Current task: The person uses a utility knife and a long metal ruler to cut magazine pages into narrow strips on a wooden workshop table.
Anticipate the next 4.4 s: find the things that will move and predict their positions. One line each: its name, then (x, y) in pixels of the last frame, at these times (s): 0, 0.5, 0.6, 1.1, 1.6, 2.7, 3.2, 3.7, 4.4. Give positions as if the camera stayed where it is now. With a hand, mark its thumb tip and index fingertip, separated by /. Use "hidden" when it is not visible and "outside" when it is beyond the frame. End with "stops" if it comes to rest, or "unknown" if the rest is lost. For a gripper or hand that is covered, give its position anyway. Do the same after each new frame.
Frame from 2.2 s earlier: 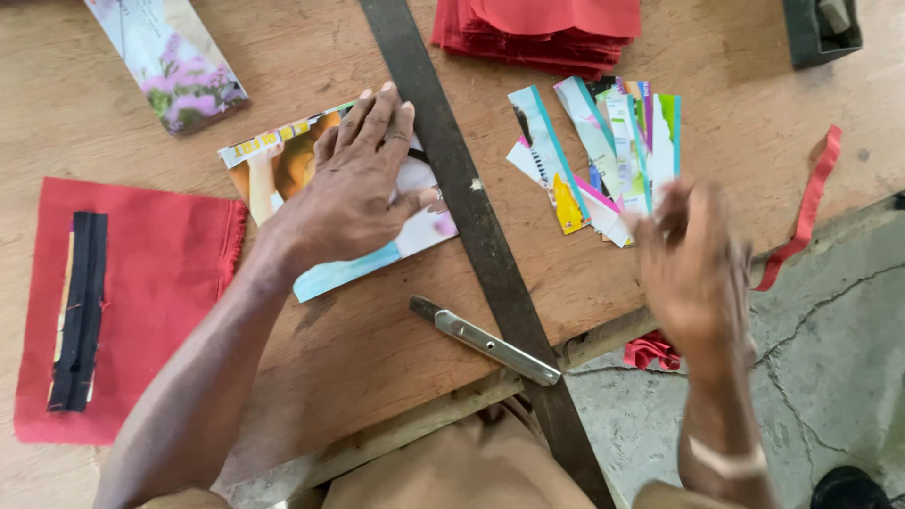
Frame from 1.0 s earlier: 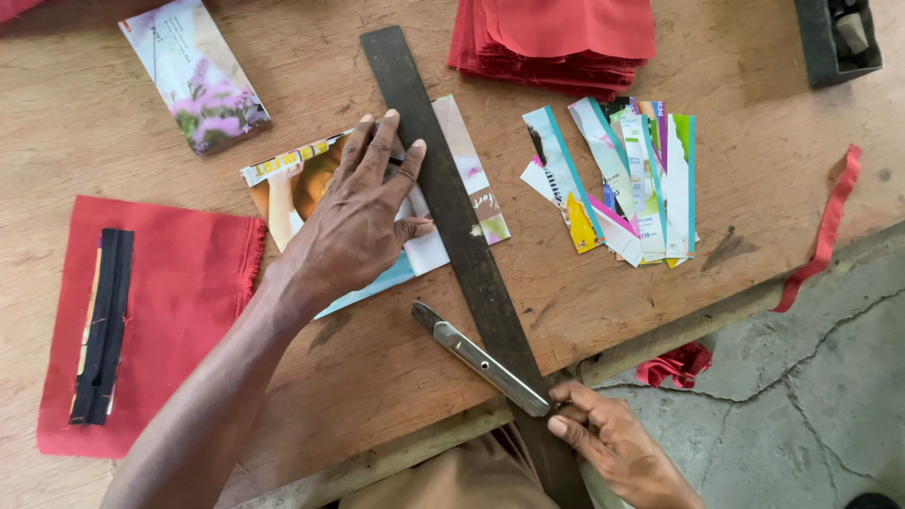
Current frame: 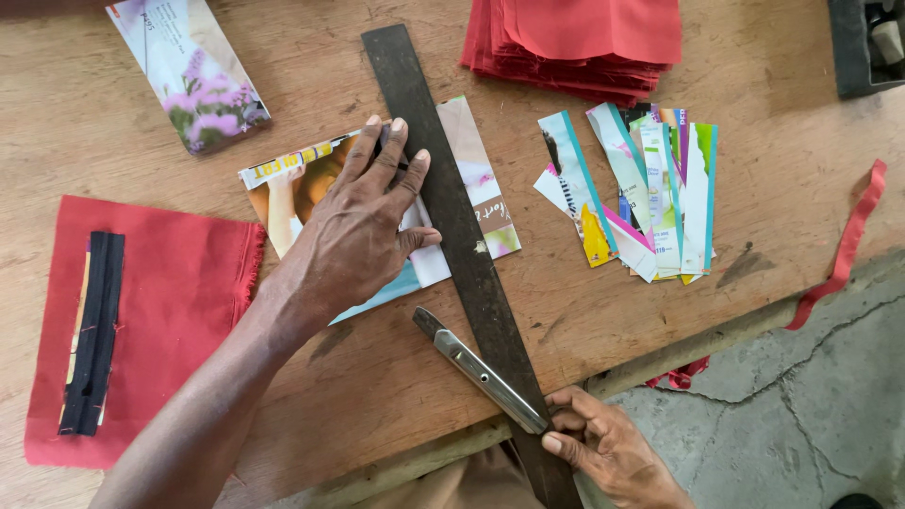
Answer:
long dark metal ruler: (471, 266) (469, 267) (470, 267) (470, 264) (471, 263) (472, 285) (469, 271) stops
silver utility knife: (481, 372) (481, 372) (481, 372) (481, 372) (481, 372) (629, 275) (633, 279) (590, 313) (565, 201)
left hand: (443, 239)/(420, 157) (441, 238)/(420, 158) (441, 237)/(422, 155) (442, 238)/(423, 156) (443, 237)/(424, 156) (458, 262)/(415, 133) (462, 266)/(414, 132) (465, 266)/(419, 131) (472, 263)/(420, 124)
right hand: (545, 443)/(541, 407) (544, 439)/(541, 404) (543, 441)/(540, 401) (545, 436)/(540, 404) (551, 437)/(542, 402) (633, 294)/(610, 266) (643, 286)/(627, 267) (597, 314)/(585, 299) (566, 228)/(556, 219)

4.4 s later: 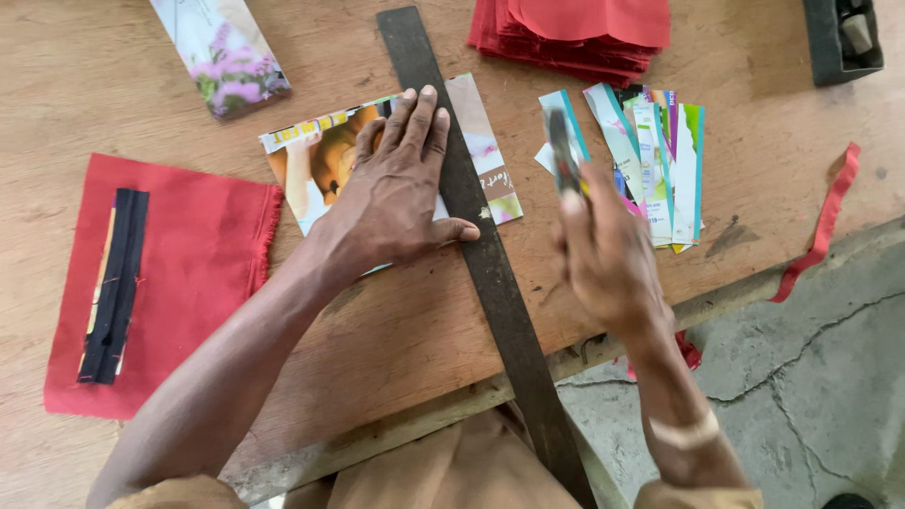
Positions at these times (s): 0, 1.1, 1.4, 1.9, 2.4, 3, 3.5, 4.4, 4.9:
silver utility knife: (568, 177) (454, 110) (462, 133) (482, 196) (505, 256) (499, 114) (452, 102) (500, 253) (503, 138)
left hand: (483, 236)/(435, 107) (461, 236)/(439, 118) (458, 236)/(450, 150) (460, 237)/(434, 152) (464, 235)/(434, 156) (476, 234)/(429, 92) (465, 234)/(444, 108) (463, 238)/(426, 145) (468, 239)/(427, 102)
right hand: (571, 200)/(558, 196) (446, 117)/(448, 92) (461, 148)/(467, 126) (484, 216)/(485, 178) (510, 281)/(514, 232) (489, 127)/(492, 110) (446, 112)/(452, 91) (503, 275)/(510, 231) (500, 154)/(497, 144)

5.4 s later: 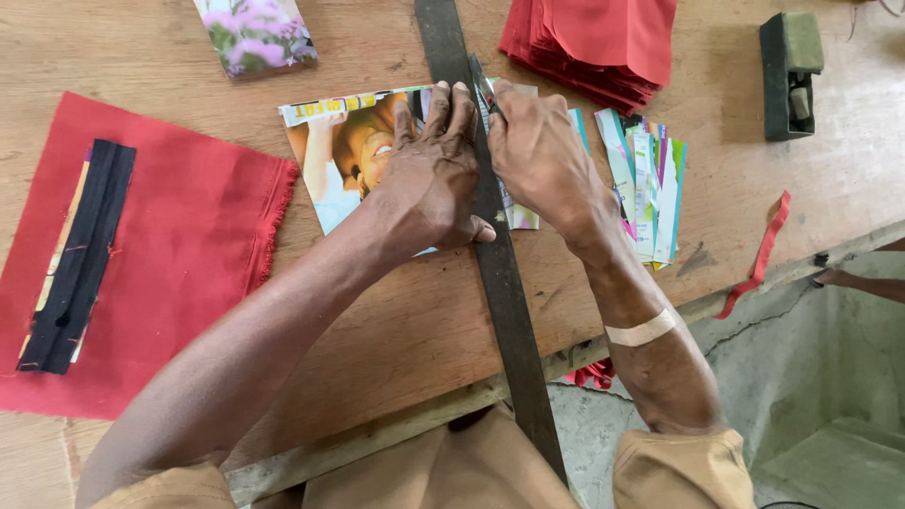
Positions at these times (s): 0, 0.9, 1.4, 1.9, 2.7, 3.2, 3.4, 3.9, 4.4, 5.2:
silver utility knife: (491, 110) (533, 275) (523, 109) (504, 112) (535, 278) (523, 102) (507, 96) (513, 144) (538, 276) (496, 107)
right hand: (494, 113)/(495, 95) (540, 302)/(544, 259) (522, 112)/(515, 118) (500, 113)/(512, 111) (536, 301)/(546, 252) (512, 103)/(513, 99) (494, 99)/(498, 86) (513, 148)/(522, 160) (537, 297)/(545, 253) (490, 112)/(490, 91)

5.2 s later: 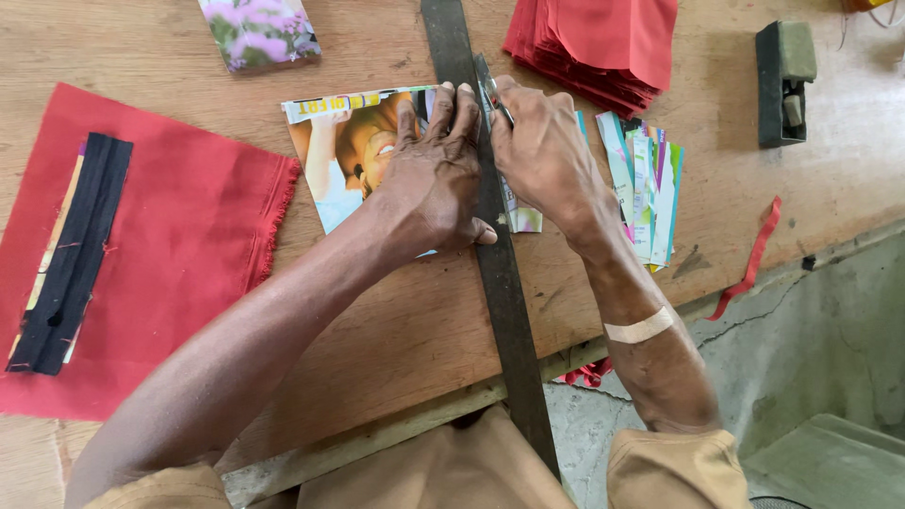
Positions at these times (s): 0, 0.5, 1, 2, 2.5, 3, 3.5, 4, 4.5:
silver utility knife: (501, 109) (492, 117) (528, 262) (564, 135) (523, 118) (512, 151) (535, 272) (530, 125) (541, 143)
bunch of printed magazine strips: (523, 202) (523, 202) (523, 202) (566, 173) (553, 189) (553, 189) (553, 189) (560, 186) (564, 196)
right hand: (494, 114)/(494, 93) (495, 121)/(500, 95) (528, 274)/(536, 233) (517, 166)/(555, 133) (510, 120)/(510, 108) (508, 157)/(517, 138) (536, 290)/(540, 242) (505, 127)/(536, 48) (530, 164)/(547, 83)

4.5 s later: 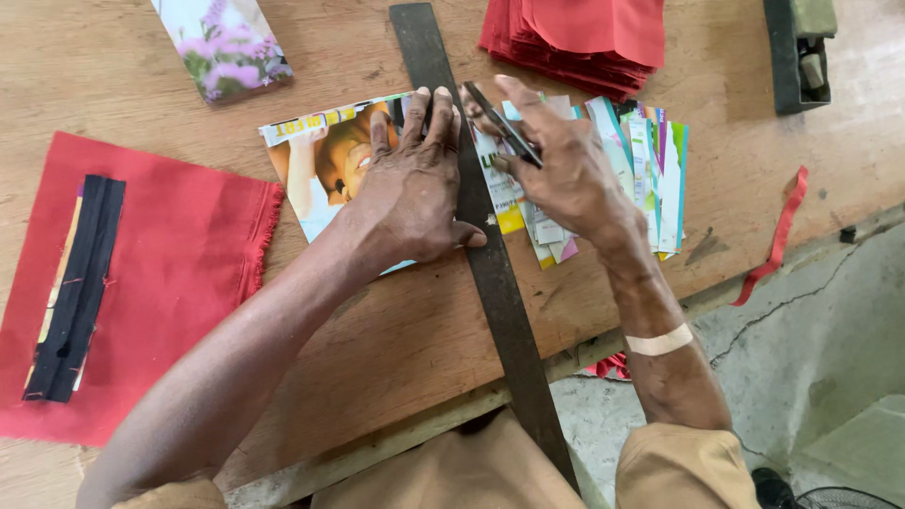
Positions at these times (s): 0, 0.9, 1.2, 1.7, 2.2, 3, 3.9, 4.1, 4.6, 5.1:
silver utility knife: (509, 131) (522, 209) (527, 219) (539, 226) stops
dark box with sharpening stone: (800, 47) (800, 47) (800, 47) (760, 77) (723, 105) (729, 96) (698, 98) (705, 104) (683, 126) (677, 134)
bunch of teal-edged paper strips: (643, 174) (643, 174) (665, 176) (669, 168) stops
bunch of printed magazine strips: (537, 184) (544, 150) (551, 160) (552, 179) (552, 179) (571, 168) (579, 177) stops
right hand: (505, 153)/(510, 67) (499, 216)/(518, 169) (524, 212)/(539, 164) (710, 116)/(746, 101) (670, 156)/(751, 125) (545, 215)/(555, 181) (663, 121)/(747, 77) (685, 145)/(741, 97) (587, 201)/(594, 174) (694, 154)/(653, 96)

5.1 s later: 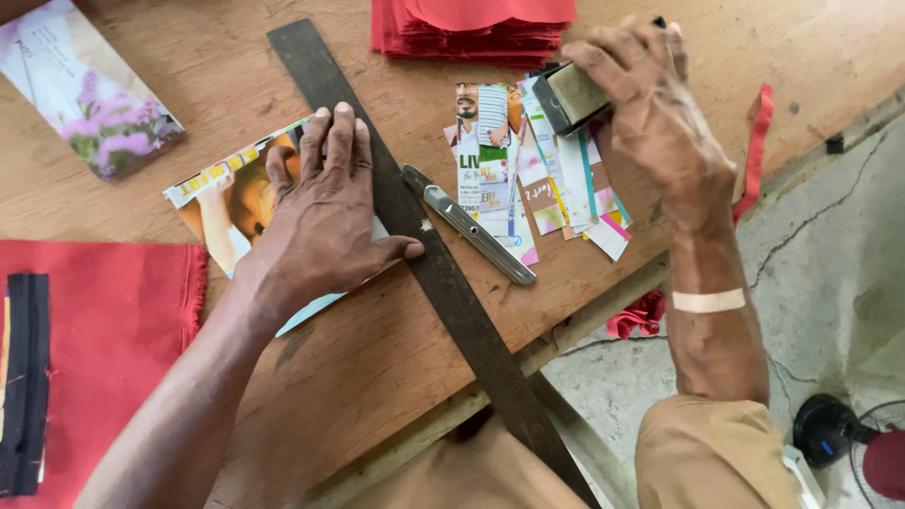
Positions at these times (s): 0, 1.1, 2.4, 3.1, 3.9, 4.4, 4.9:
silver utility knife: (468, 226) (526, 229) (596, 138) (603, 131) (633, 56) (540, 134) (567, 152)
dark box with sharpening stone: (601, 82) (550, 105) (550, 105) (550, 105) (606, 54) (544, 125) (553, 95)
right hand: (631, 96)/(561, 47) (523, 237)/(491, 181) (609, 167)/(564, 128) (581, 159)/(571, 104) (598, 132)/(610, 50) (553, 150)/(531, 98) (572, 173)/(545, 122)

